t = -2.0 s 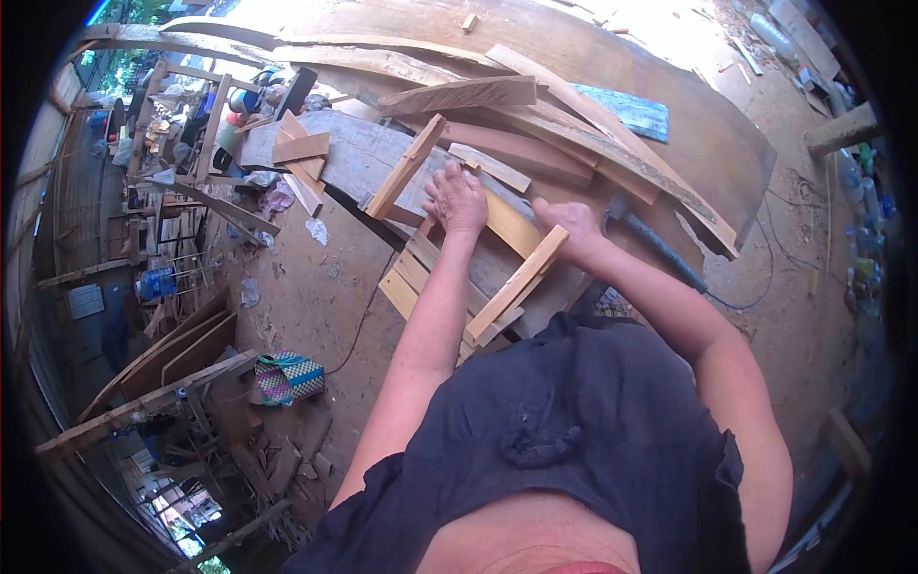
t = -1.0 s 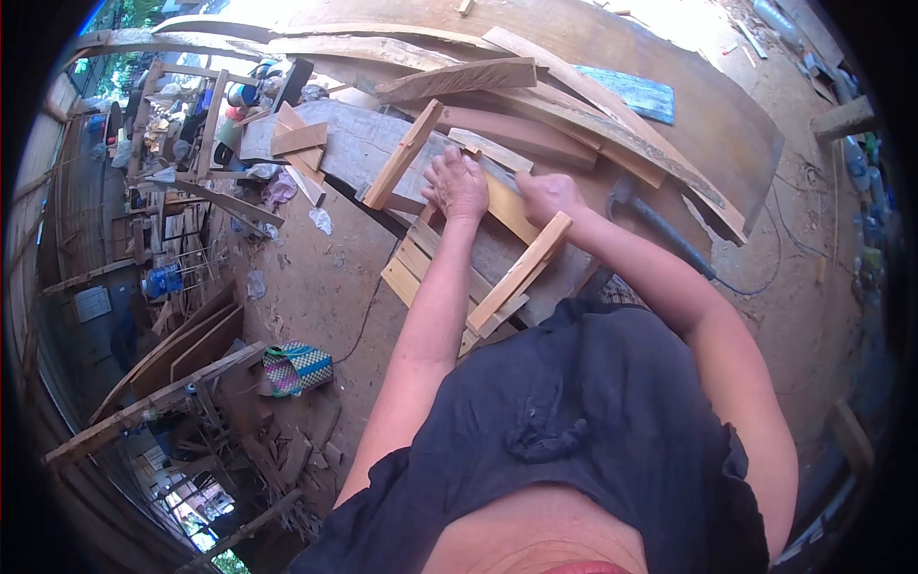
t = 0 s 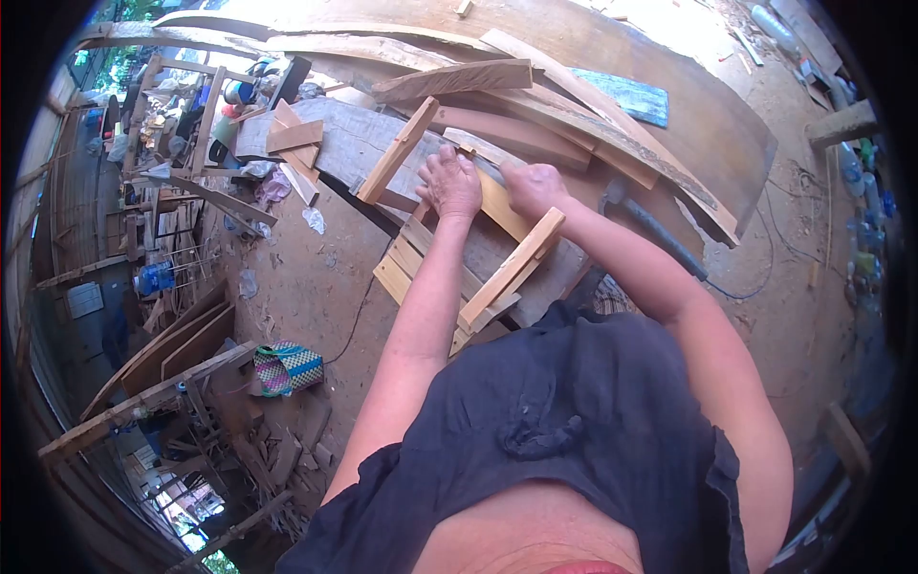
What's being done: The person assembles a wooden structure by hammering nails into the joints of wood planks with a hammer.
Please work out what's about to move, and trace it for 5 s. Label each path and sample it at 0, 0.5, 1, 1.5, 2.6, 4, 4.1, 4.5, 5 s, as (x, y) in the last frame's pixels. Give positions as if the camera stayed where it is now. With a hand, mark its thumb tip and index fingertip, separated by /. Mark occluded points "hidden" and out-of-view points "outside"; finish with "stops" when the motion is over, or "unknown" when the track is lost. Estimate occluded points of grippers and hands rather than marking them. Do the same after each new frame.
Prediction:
thin metal blade tool with wooden handle: (489, 166) (485, 165) (483, 164) (522, 193) (493, 173) (493, 172) (508, 183) (498, 177) (501, 176)
right hand: (515, 187)/(516, 181) (511, 185)/(511, 177) (505, 180)/(504, 172) (561, 224)/(558, 214) (523, 191)/(524, 185) (518, 189)/(519, 184) (540, 206)/(543, 199) (526, 195)/(526, 188) (527, 196)/(529, 191)

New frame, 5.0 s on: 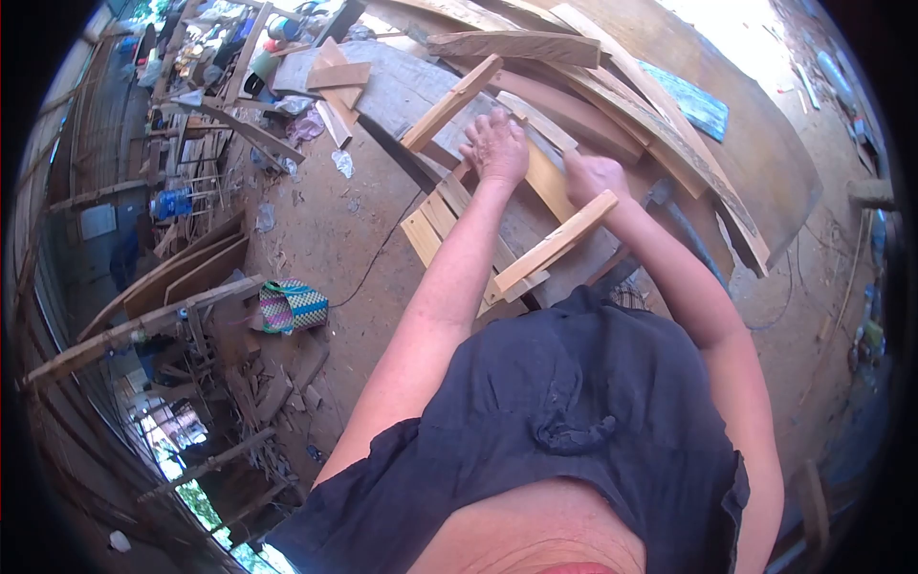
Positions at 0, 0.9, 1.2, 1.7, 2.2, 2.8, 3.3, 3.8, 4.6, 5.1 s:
thin metal blade tool with wooden handle: (552, 151) (541, 142) (564, 166) (563, 162) (558, 155) (538, 138) hidden hidden hidden hidden
right hand: (575, 176)/(577, 171) (563, 161)/(565, 157) (593, 199)/(594, 194) (591, 192)/(596, 186) (584, 178)/(586, 176) (557, 153)/(560, 148) stops

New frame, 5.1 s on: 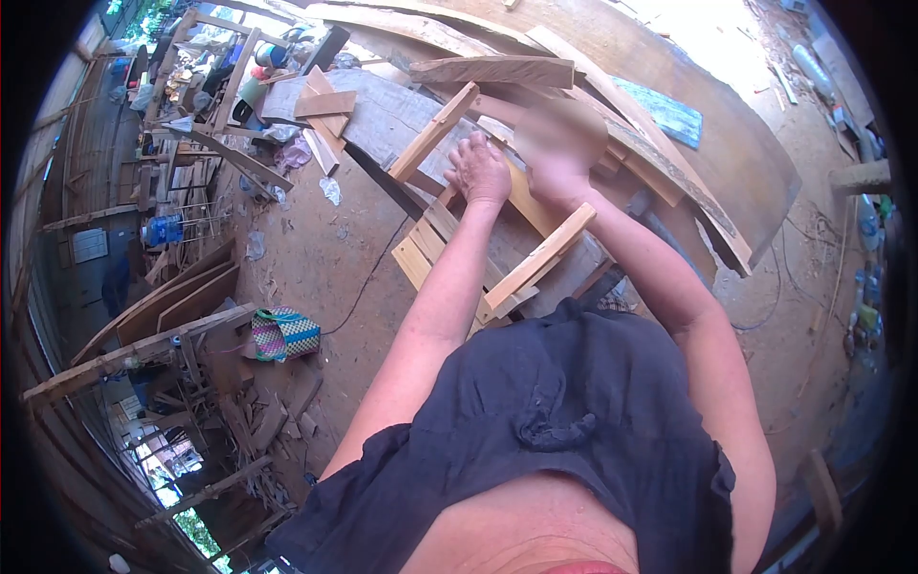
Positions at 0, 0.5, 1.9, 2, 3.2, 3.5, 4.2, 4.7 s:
right hand: (537, 172)/(538, 171) (555, 196)/(555, 191) (546, 180)/(547, 178) (567, 204)/(566, 199) (543, 181)/(545, 178) (569, 206)/(568, 203) (543, 180)/(545, 177) (540, 178)/(542, 176)

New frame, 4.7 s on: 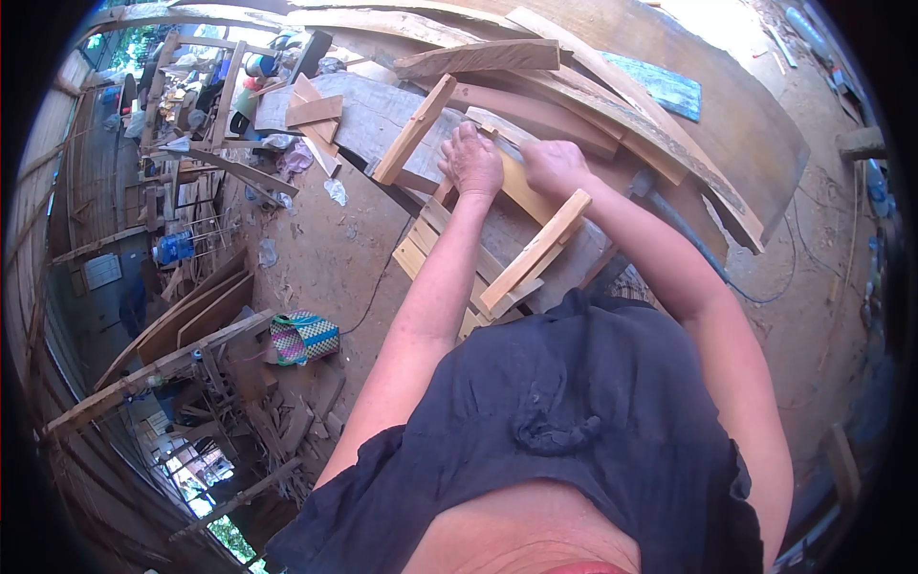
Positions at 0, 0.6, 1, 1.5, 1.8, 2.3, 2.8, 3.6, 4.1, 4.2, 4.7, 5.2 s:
thin metal blade tool with wooden handle: (511, 149) (503, 143) (511, 148) (510, 148) (541, 170) (541, 171) (541, 171) (510, 149) (508, 147) (521, 155) (533, 164) (541, 168)
right hand: (534, 167)/(536, 164) (524, 161)/(525, 158) (531, 168)/(538, 166) (535, 168)/(536, 166) (572, 196)/(571, 194) (575, 199)/(576, 197) (574, 201)/(576, 195) (540, 169)/(538, 168) (534, 167)/(535, 166) (551, 178)/(551, 177) (566, 186)/(564, 184) (574, 195)/(575, 192)

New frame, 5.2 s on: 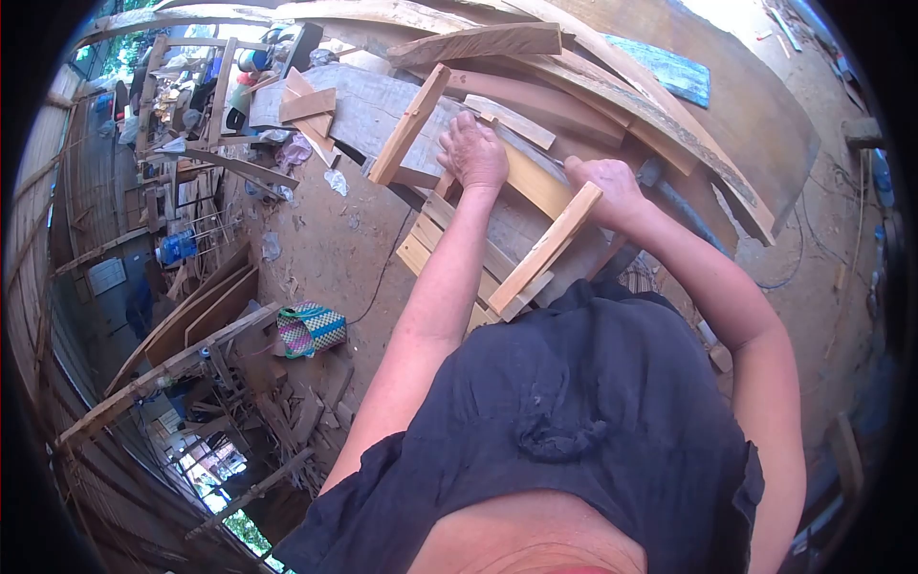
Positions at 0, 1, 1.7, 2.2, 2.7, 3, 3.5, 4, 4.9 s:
thin metal blade tool with wooden handle: (545, 159) (543, 158) (511, 136) (516, 139) (514, 140) (537, 154) (535, 154) (537, 155) (541, 158)
right hand: (580, 187)/(581, 183) (573, 184)/(578, 181) (540, 156)/(539, 153) (543, 156)/(543, 154) (545, 158)/(544, 156) (567, 173)/(568, 173) (567, 173)/(567, 170) (568, 174)/(570, 173) (574, 180)/(574, 178)

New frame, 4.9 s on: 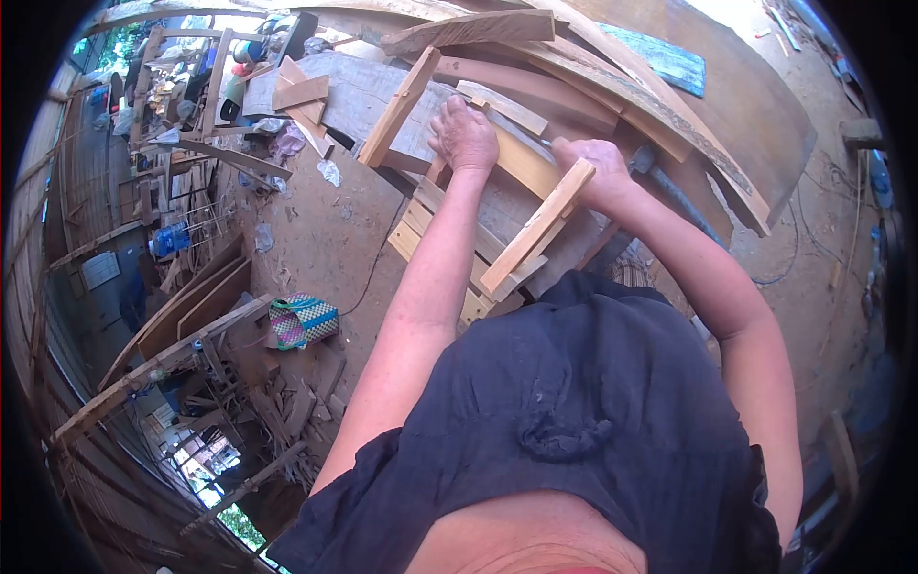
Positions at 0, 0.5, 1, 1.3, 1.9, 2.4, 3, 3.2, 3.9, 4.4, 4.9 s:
thin metal blade tool with wooden handle: (532, 142) (529, 139) (537, 146) (504, 123) (521, 136) (529, 137) (531, 136) (532, 138) (529, 138) (518, 135) (520, 134)
right hand: (566, 164)/(566, 162) (562, 161)/(561, 159) (572, 166)/(571, 165) (535, 140)/(534, 139) (553, 156)/(553, 152) (555, 164)/(562, 158) (561, 161)/(563, 155) (561, 155)/(563, 153) (556, 163)/(562, 157) stops

